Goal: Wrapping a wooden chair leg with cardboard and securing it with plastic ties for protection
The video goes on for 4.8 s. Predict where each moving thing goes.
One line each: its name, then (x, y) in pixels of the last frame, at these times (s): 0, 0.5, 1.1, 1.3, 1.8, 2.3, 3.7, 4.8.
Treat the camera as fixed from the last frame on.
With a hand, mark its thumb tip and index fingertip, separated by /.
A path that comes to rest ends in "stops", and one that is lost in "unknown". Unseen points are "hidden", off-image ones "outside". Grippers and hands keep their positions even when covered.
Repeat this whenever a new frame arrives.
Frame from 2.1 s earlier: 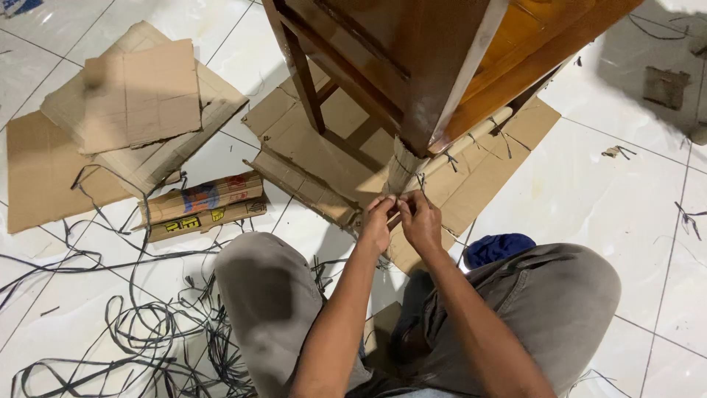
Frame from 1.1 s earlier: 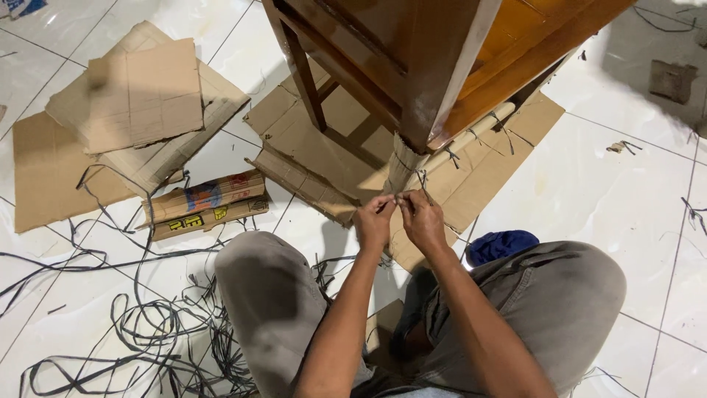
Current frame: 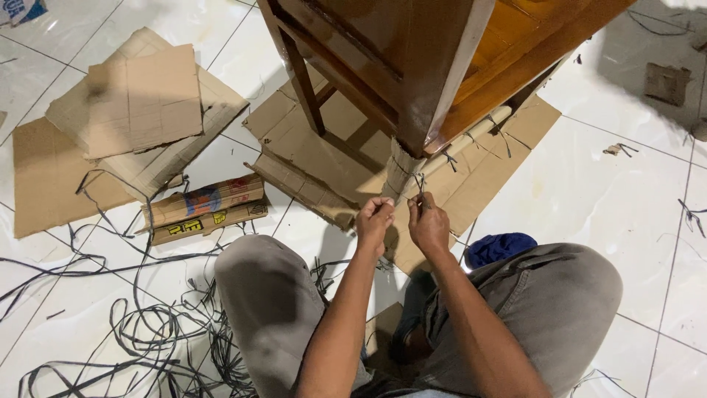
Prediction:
left hand: (392, 203)/(391, 201) (403, 209)/(399, 211) (401, 218)/(401, 213) (396, 216)/(399, 209) (394, 217)/(395, 213) (389, 195)/(393, 194) stops
right hand: (411, 203)/(414, 204) (399, 218)/(397, 218) (404, 206)/(406, 207) (405, 204)/(405, 205) (404, 206)/(402, 206) (398, 203)/(399, 204) (402, 200)/(398, 200) (402, 200)/(404, 200)

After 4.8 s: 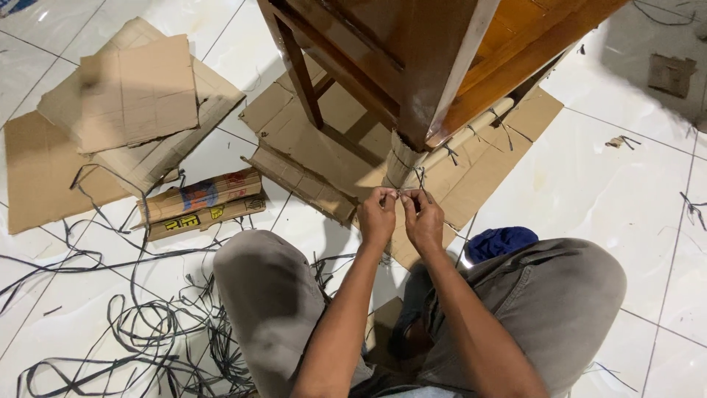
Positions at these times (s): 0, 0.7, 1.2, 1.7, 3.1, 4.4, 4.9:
left hand: (392, 195)/(393, 195) (388, 189)/(388, 187) (403, 203)/(402, 199) (400, 200)/(398, 197) (327, 256)/(327, 252) (286, 284)/(272, 281) (280, 278)/(271, 274)
right hand: (403, 198)/(404, 198) (412, 208)/(413, 213) (405, 216)/(405, 219) (399, 218)/(400, 221) (342, 264)/(344, 265) (322, 281)/(325, 279) (324, 280)/(327, 278)

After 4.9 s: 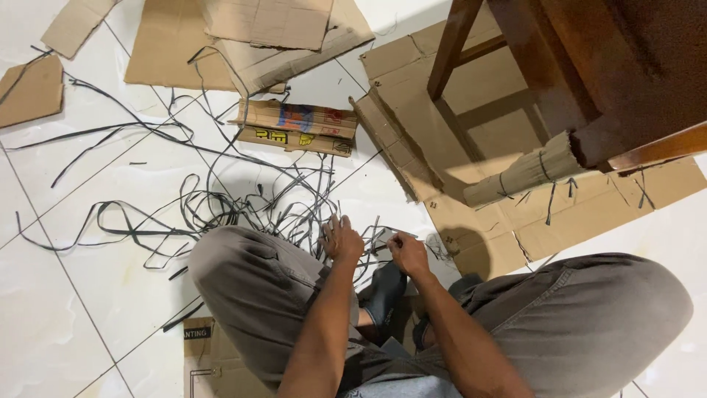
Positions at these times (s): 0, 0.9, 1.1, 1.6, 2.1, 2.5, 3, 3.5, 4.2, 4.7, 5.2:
short black plastic tie: (337, 219) (387, 198) (397, 200) (439, 198) (508, 227) (499, 219) (481, 217) (473, 221) (476, 217) (474, 222) (480, 223)
left hand: (352, 225)/(345, 217) (383, 180)/(376, 170) (395, 181)/(388, 173) (423, 179)/(418, 177) (468, 197)/(467, 192) (494, 197)/(474, 194) (486, 198)/(477, 212) (463, 195)/(459, 203) (465, 214)/(460, 211) (468, 218)/(462, 213) (468, 228)/(460, 223)
right hand: (390, 245)/(392, 244) (413, 206)/(407, 206) (417, 200)/(403, 200) (454, 213)/(454, 217) (528, 254)/(523, 251) (523, 232)/(514, 229) (500, 215)/(494, 211) (500, 220)/(494, 217) (491, 223)/(487, 225) (477, 236)/(477, 231) (495, 228)/(494, 222)

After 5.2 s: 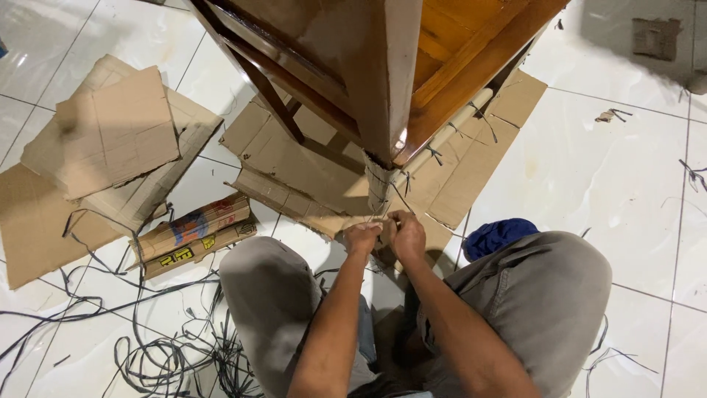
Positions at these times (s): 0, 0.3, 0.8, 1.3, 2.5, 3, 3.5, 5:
left hand: (383, 228)/(377, 227) (378, 230)/(378, 228) (370, 221)/(373, 221) (369, 217)/(373, 217) (375, 217)/(379, 213) (379, 222)/(376, 220) (365, 220)/(365, 219) (381, 225)/(382, 222)

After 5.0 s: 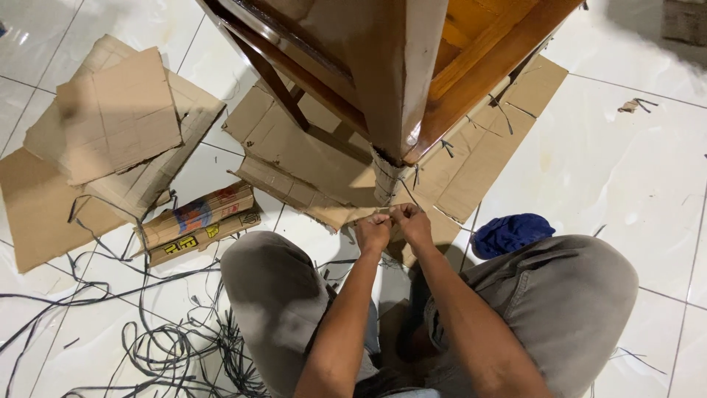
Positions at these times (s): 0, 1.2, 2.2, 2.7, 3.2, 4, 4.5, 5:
left hand: (388, 222)/(390, 218) (384, 217)/(386, 213) (382, 207)/(386, 209) (384, 208)/(387, 210) (362, 210)/(375, 212) (385, 208)/(383, 212) (387, 212)/(386, 211) (377, 208)/(382, 214)

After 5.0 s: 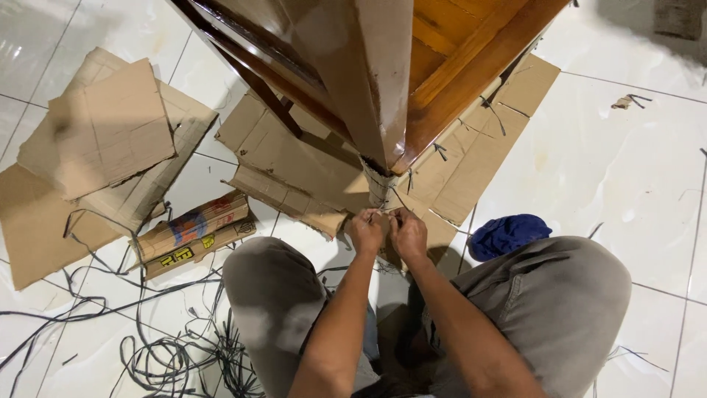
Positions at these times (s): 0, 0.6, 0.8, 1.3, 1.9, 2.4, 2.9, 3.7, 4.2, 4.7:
varnished wooden chair: (373, 80) (373, 80) (373, 80) (373, 80) (373, 80) (373, 80) (373, 80) (373, 80) (380, 23) (358, 1)
folded plain cardboard strip: (284, 200) (284, 200) (284, 200) (284, 200) (282, 198) (278, 201) (273, 208) (197, 249) stops
left hand: (373, 212)/(378, 217) (373, 213)/(363, 212) (368, 213)/(369, 217) (353, 184)/(349, 190) (343, 238)/(339, 229) (338, 252)/(333, 242) (319, 236)/(318, 237) (323, 224)/(299, 218) (246, 76)/(233, 67) (223, 22)/(203, 2)
right hand: (390, 218)/(393, 217) (394, 225)/(395, 225) (392, 230)/(394, 230) (396, 225)/(396, 227) (410, 210)/(408, 212) (408, 212)/(405, 214) (410, 213)/(407, 216) (431, 162)/(471, 135) (378, 140)/(465, 116) (395, 139)/(464, 85)

